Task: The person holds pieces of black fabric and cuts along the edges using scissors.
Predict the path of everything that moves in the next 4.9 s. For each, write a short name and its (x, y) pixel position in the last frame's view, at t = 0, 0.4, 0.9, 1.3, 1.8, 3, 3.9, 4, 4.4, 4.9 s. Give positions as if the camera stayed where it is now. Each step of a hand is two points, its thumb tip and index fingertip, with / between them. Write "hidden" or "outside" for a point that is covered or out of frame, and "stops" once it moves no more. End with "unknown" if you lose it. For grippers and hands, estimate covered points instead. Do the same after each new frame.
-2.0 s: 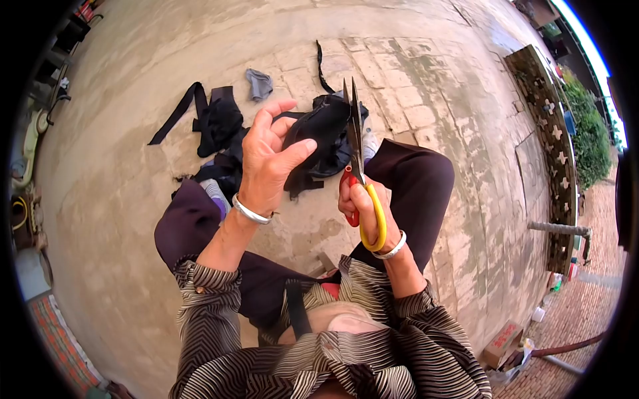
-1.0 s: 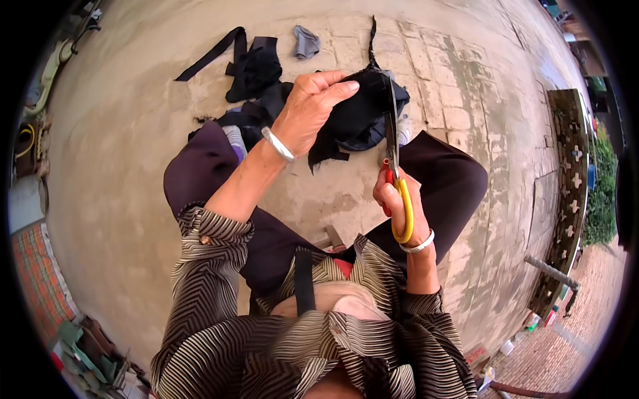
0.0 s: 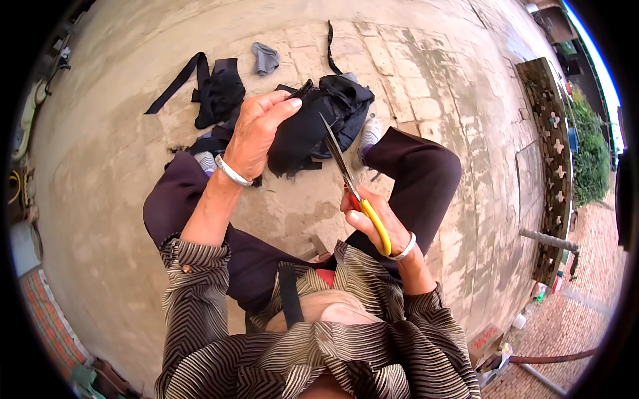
scissors with red and yellow handles: (350, 186) (352, 183) (353, 188) (354, 189) (353, 197) (383, 222) (378, 220) (376, 221) (374, 217) (370, 216)
wide strip of black fabric: (298, 132) (305, 140) (311, 151) (312, 152) (307, 155) (352, 193) stops
left hand: (297, 105)/(300, 112) (303, 115)/(306, 122) (315, 135)/(314, 131) (317, 134)/(317, 136) (307, 122)/(308, 119) (359, 167)/(367, 179) (355, 158)/(355, 167) (356, 162)/(358, 170) (364, 185)/(360, 185) (362, 182)/(363, 185)
right hand: (343, 218)/(352, 211) (341, 216)/(351, 203) (348, 216)/(358, 211) (344, 213)/(359, 211) (342, 213)/(357, 218) (379, 240)/(388, 243) (374, 236)/(382, 243) (373, 234)/(382, 242) (371, 234)/(379, 240) (365, 233)/(374, 239)

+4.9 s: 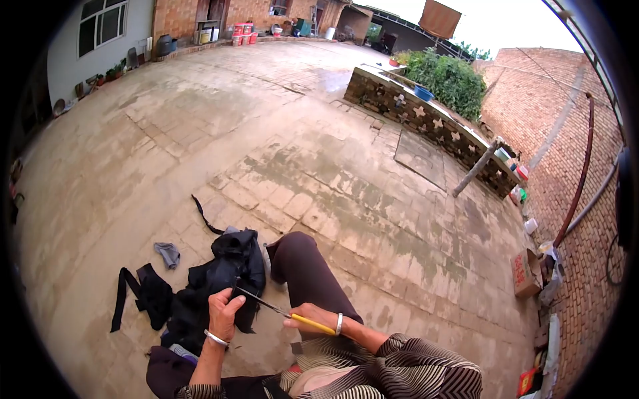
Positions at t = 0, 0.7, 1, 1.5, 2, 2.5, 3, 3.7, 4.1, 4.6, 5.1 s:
wide strip of black fabric: (247, 309) (243, 307) (243, 309) (243, 309) (243, 309) (241, 308) (241, 309) (240, 309) (241, 309) (236, 307) (231, 304)
left hand: (243, 298)/(246, 299) (234, 293)/(237, 291) (231, 295)/(229, 288) (230, 294)/(230, 290) (230, 294)/(230, 289) (229, 291)/(236, 294) (230, 293)/(232, 290) (228, 294)/(228, 289) (227, 294)/(228, 290) (229, 290)/(229, 301) (220, 291)/(227, 293)

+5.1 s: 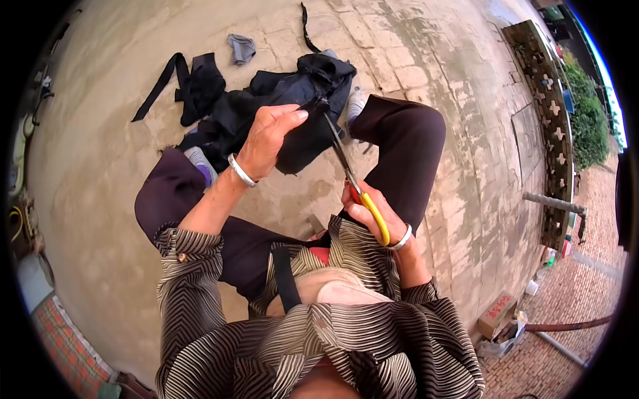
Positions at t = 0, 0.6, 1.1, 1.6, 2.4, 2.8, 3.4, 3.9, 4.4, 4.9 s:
wide strip of black fabric: (304, 140) (304, 145) (305, 149) (304, 149) (308, 155) (308, 158) (307, 160) (307, 163) (305, 163) (304, 157)
left hand: (301, 116)/(306, 123) (302, 129)/(300, 112) (304, 141)/(310, 135) (293, 138)/(302, 126) (311, 141)/(307, 145) (314, 144)/(315, 146) (314, 147)/(320, 146) (314, 151)/(321, 148) (316, 149)/(310, 154) (312, 133)/(304, 148)
right hand: (344, 211)/(351, 202) (345, 211)/(352, 201) (342, 204)/(350, 201) (341, 202)/(359, 203) (343, 210)/(350, 204) (342, 208)/(352, 199) (339, 207)/(354, 203) (337, 207)/(348, 197) (335, 199)/(348, 199) (334, 207)/(346, 199)

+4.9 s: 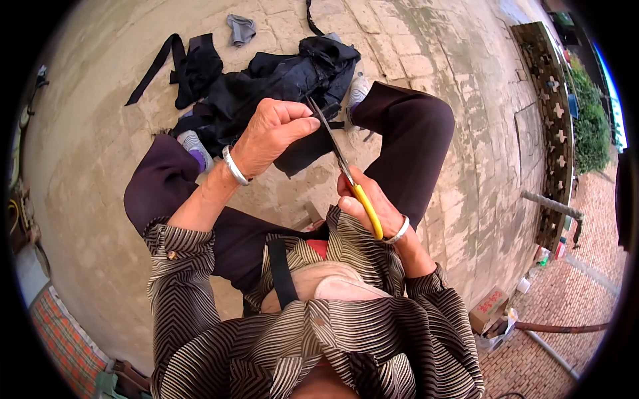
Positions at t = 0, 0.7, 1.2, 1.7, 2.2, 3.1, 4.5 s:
scissors with red and yellow handles: (345, 172) (346, 172) (346, 171) (346, 172) (345, 170) (406, 136) (437, 55)
wide strip of black fabric: (305, 148) (306, 149) (307, 152) (308, 155) (308, 160) (306, 156) (329, 102)
left hand: (315, 121)/(305, 138) (316, 124)/(309, 138) (315, 127)/(309, 139) (319, 131)/(303, 143) (321, 137)/(308, 147) (319, 127)/(311, 143) (281, 151)/(285, 136)
right hand: (336, 203)/(348, 192) (335, 195)/(348, 186) (336, 199)/(348, 189) (332, 194)/(349, 187) (335, 197)/(347, 185) (365, 157)/(378, 155) (391, 70)/(403, 67)

